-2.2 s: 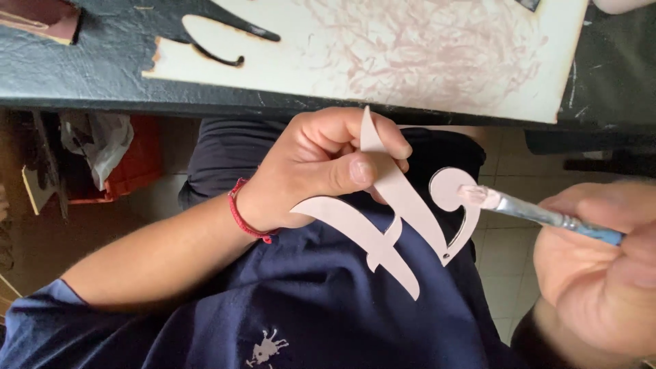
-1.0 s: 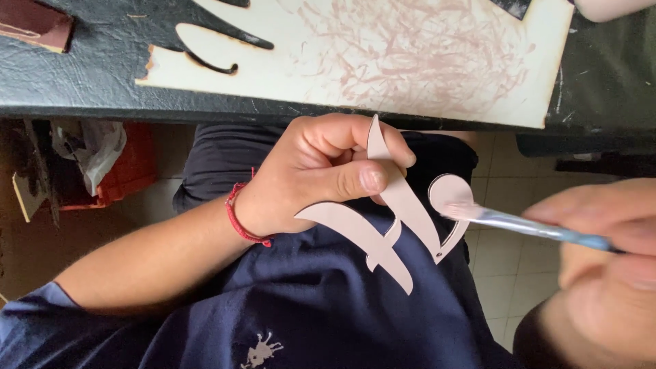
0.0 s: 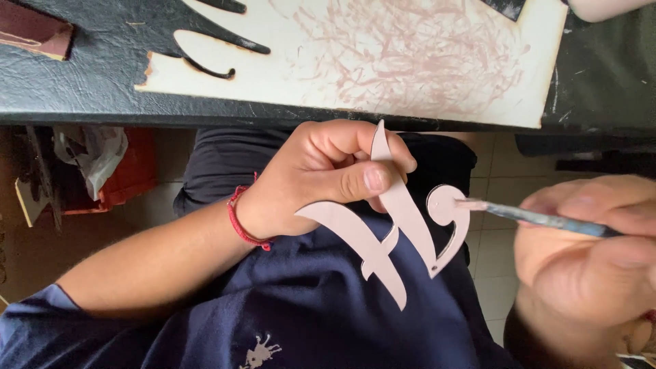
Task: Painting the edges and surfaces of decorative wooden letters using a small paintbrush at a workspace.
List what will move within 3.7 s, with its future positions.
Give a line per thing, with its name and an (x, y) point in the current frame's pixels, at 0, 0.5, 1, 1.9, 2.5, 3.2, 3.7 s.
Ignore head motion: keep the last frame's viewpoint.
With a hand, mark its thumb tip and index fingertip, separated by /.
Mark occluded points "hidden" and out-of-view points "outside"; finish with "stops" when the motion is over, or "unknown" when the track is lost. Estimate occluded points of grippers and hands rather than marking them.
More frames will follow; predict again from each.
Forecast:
pink wooden letter H: (394, 228) (397, 233) (399, 230) (419, 197) (450, 202) (470, 186) (488, 192)
small paintbrush: (579, 227) (546, 232) (544, 263) (584, 233) (609, 256) (638, 211) (651, 199)
left hand: (387, 178)/(409, 170) (386, 165)/(413, 165) (394, 183)/(414, 180) (359, 167)/(381, 141) (385, 176)/(386, 164) (394, 196)/(377, 215) (404, 206)/(392, 245)
right hand: (638, 251)/(614, 217) (553, 241)/(579, 230) (550, 276)/(576, 269) (547, 268)/(573, 257) (551, 249)/(566, 249) (603, 178)/(614, 176) (620, 168)/(629, 164)

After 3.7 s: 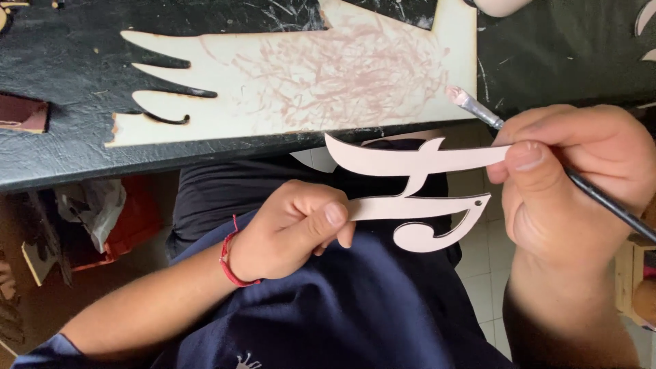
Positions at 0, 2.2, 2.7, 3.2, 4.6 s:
pink wooden letter H: (416, 184) outside outside outside outside
small paintbrush: (554, 166) outside hidden hidden outside
right hand: (520, 144)/(533, 139) outside unknown

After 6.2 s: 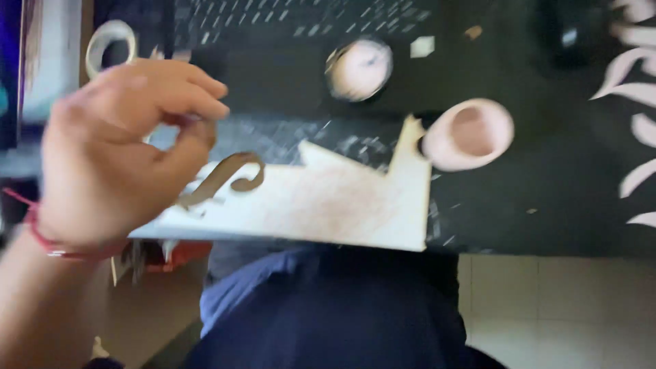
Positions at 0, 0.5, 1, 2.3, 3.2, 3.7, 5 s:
small paintbrush: hidden (411, 255) (467, 279) outside outside hidden outside
pink wooden letter V: hidden (381, 234) (363, 214) (382, 336) (379, 320) (344, 359) (358, 352)
pink wooden letter U: (215, 179) (262, 214) stops
left hand: (190, 107)/(214, 118) (253, 296)/(255, 293) (223, 319)/(244, 309) (269, 348)/(322, 367) (241, 355)/outside (235, 364)/outside outside

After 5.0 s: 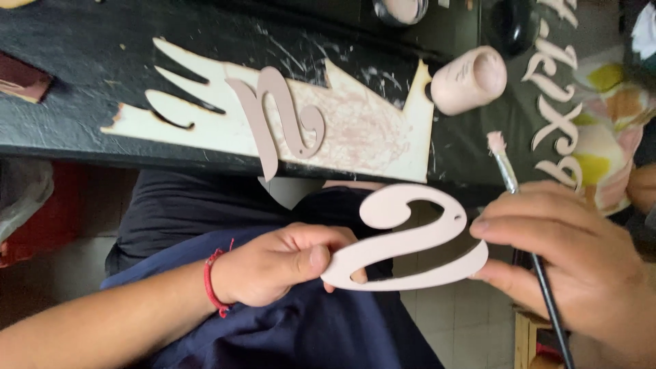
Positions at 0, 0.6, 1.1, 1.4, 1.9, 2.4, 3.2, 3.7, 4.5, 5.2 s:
small paintbrush: (533, 251) (520, 245) (542, 233) (463, 240) (474, 223) (481, 232) (497, 219) (472, 294) (474, 186) (441, 222)
pink wooden letter V: (410, 242) (408, 243) (396, 255) (395, 264) (382, 252) (388, 252) (383, 253) (387, 248) (417, 149) (398, 131)
pink wooden letter U: (277, 118) (277, 118) (277, 118) (277, 118) (277, 118) (277, 118) (277, 118) (277, 118) (273, 116) (321, 152)
left hand: (323, 254)/(362, 279) (315, 254)/(355, 283) (315, 259)/(353, 285) (327, 263)/(352, 288) (313, 252)/(347, 285) (313, 242)/(345, 279) (314, 248)/(342, 284) (314, 231)/(345, 268) (258, 184)/(277, 191) (278, 219)/(291, 222)
right hand: (469, 264)/(478, 224) (471, 284)/(477, 226) (499, 269)/(493, 214) (406, 240)/(403, 199) (442, 218)/(413, 188) (438, 241)/(443, 182) (479, 223)/(448, 184) (442, 278)/(432, 268) (454, 159)/(455, 184) (386, 168)/(378, 171)

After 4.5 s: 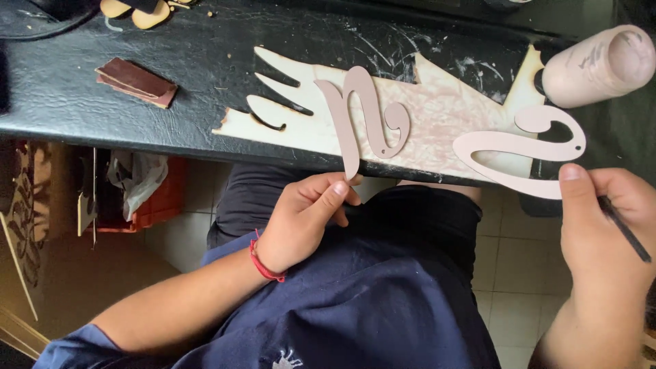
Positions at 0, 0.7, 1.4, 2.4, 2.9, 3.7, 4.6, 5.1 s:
small paintbrush: (600, 200) (561, 248) (554, 258) outside outside outside outside (605, 244)
pink wooden letter V: (521, 152) (510, 141) stops
pink wooden letter U: (364, 120) (417, 160) (432, 181) (586, 143) (559, 144) (507, 224) (490, 229) (479, 200)
left hand: (344, 186)/(360, 193) (366, 225)/(377, 227) (373, 250)/(384, 243) (424, 230)/(436, 208) (415, 230)/(428, 211) (386, 176)/(433, 190) (396, 193)/(423, 184) (388, 182)/(394, 173)
right hand: (572, 165)/(570, 195) (492, 181)/(477, 181) (495, 190)/(486, 197) outside/(646, 182) outside/(625, 178) (618, 246)/(615, 253) (624, 219)/(578, 171) (533, 233)/(557, 201)

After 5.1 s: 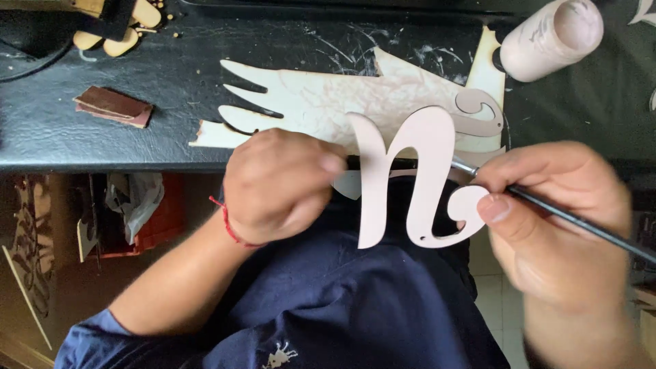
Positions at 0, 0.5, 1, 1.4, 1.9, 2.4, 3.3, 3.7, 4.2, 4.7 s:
small paintbrush: (543, 207) (522, 92) (547, 190) (552, 193) (570, 178) (564, 180) (530, 241) (556, 247) (533, 210) (513, 187)
pink wooden letter U: (418, 179) (423, 202) (423, 176) (421, 177) (445, 179) (443, 180) (403, 193) (370, 108) (334, 102) (337, 112)
left hand: (334, 173)/(338, 164) (366, 215)/(371, 220) (368, 218)/(375, 226) (365, 223)/(383, 209) (373, 243)/(387, 218) (374, 242)/(384, 224) (371, 233)/(382, 202) (330, 118)/(343, 93) (316, 122)/(320, 82) (320, 148)/(324, 100)
right hand: (479, 205)/(499, 173) (475, 152)/(477, 125) (515, 172)/(515, 143) (525, 168)/(513, 147) (565, 156)/(543, 133) (560, 164)/(545, 142) (486, 188)/(484, 173) (527, 190)/(517, 184) (495, 183)/(513, 171) (485, 156)/(491, 159)

